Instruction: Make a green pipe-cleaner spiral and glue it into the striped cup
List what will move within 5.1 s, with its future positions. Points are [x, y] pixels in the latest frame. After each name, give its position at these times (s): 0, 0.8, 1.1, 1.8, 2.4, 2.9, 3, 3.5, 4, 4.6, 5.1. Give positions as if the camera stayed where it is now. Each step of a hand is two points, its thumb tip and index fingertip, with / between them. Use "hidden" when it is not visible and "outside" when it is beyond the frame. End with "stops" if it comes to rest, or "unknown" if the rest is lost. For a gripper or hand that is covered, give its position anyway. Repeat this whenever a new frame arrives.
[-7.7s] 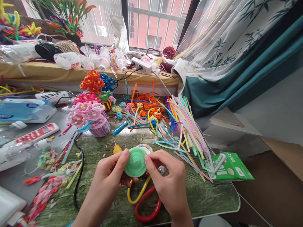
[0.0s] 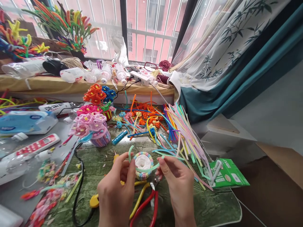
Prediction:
green pipe-cleaner spiral: hidden hidden hidden hidden [177, 175] [171, 167] [156, 170] [147, 167] [150, 171] [142, 124] [131, 112]
short green pipe-cleaner piece: [142, 170] [140, 174] [138, 175] [142, 187] [139, 191] [139, 178] [137, 176] [133, 186] [128, 190] [118, 131] [122, 125]
left hand: [135, 162]/[131, 156] [130, 166]/[131, 155] [117, 174]/[119, 166] [130, 199]/[131, 188] [126, 187]/[129, 186] [124, 172]/[129, 174] [123, 173]/[130, 174] [120, 182]/[127, 188] [148, 180]/[148, 182] [137, 126]/[134, 134] [127, 108]/[125, 118]
right hand: [159, 160]/[159, 162] [150, 159]/[148, 158] [160, 156]/[159, 154] [163, 161]/[162, 160] [174, 173]/[178, 171] [169, 174]/[165, 168] [156, 176]/[154, 169] [143, 179]/[147, 172] [141, 183]/[150, 173] [149, 118]/[150, 128] [133, 111]/[139, 126]

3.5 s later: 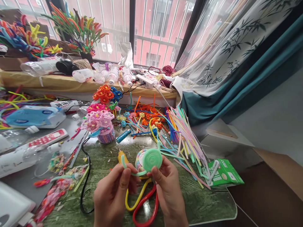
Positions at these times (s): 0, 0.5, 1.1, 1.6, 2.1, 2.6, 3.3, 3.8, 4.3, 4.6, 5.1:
green pipe-cleaner spiral: [152, 160] [155, 163] [150, 120] [140, 109] [141, 111] [142, 112] [144, 111] [144, 115] [146, 118] [147, 122] [149, 112]
short green pipe-cleaner piece: [142, 173] [136, 176] [130, 125] [132, 121] [133, 122] [134, 122] [134, 115] [135, 114] [138, 108] [140, 112] [138, 107]
left hand: [130, 169]/[136, 175] [154, 169]/[153, 172] [147, 122]/[143, 129] [138, 106]/[134, 115] [140, 109]/[136, 117] [141, 110]/[137, 117] [139, 108]/[137, 112] [138, 109]/[138, 117] [142, 113]/[137, 123] [145, 118]/[136, 128] [147, 112]/[142, 121]
right hand: [150, 168]/[152, 165] [148, 172]/[155, 165] [158, 115]/[157, 124] [143, 109]/[147, 123] [146, 112]/[147, 121] [145, 111]/[145, 121] [147, 112]/[148, 120] [147, 117]/[150, 124] [150, 115]/[152, 125] [148, 121]/[154, 130] [155, 105]/[153, 110]

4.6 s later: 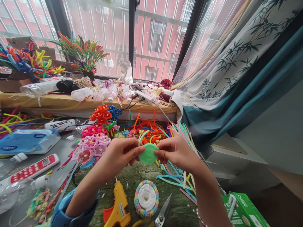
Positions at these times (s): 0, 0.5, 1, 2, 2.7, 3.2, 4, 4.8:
green pipe-cleaner spiral: [149, 153] [150, 141] [152, 139] [149, 144] [149, 151] [149, 152] [148, 153] [148, 147]
short green pipe-cleaner piece: [140, 140] [138, 135] [140, 133] [141, 132] hidden hidden hidden hidden
left hand: [146, 149]/[136, 160] [148, 142]/[143, 153] [149, 140]/[144, 152] [143, 138]/[141, 154] [147, 143]/[151, 142] [147, 143]/[152, 139] [148, 144]/[150, 145] [147, 141]/[146, 145]
right hand: [150, 154]/[157, 161] [157, 133]/[155, 137] [156, 133]/[152, 133] [152, 139]/[154, 141] [149, 146]/[151, 147] [151, 145]/[151, 148] [150, 146]/[150, 150] [151, 141]/[150, 145]

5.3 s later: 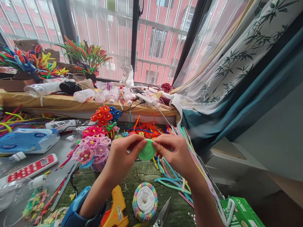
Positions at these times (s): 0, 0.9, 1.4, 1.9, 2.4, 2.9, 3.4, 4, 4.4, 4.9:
left hand: [147, 142]/[147, 148] [153, 154]/[149, 159] [151, 154]/[148, 158] [150, 154]/[148, 157] [150, 154]/[147, 158] [147, 145]/[144, 158] [146, 145]/[143, 152] [147, 144]/[146, 151] [148, 143]/[145, 153] [146, 141]/[144, 150]

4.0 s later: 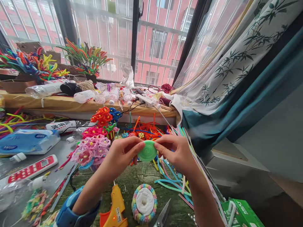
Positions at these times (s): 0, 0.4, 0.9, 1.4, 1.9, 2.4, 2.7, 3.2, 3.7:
green pipe-cleaner spiral: [147, 151] [147, 150] [145, 149] [146, 151] [147, 153] [146, 153] [144, 141] [135, 136] [144, 172]
short green pipe-cleaner piece: hidden hidden hidden hidden hidden [147, 140] [138, 168] [136, 165] outside
left hand: [147, 145]/[146, 151] [147, 143]/[144, 153] [145, 142]/[143, 150] [144, 142]/[143, 150] [145, 144]/[145, 152] [146, 145]/[147, 146] [140, 138]/[140, 137] [130, 134]/[127, 138] [139, 172]/[134, 167]
right hand: [154, 145]/[152, 150] [152, 144]/[151, 149] [154, 144]/[148, 149] [153, 145]/[149, 152] [152, 147]/[151, 154] [151, 145]/[151, 150] [152, 141]/[151, 142] [152, 193]/[145, 149] outside

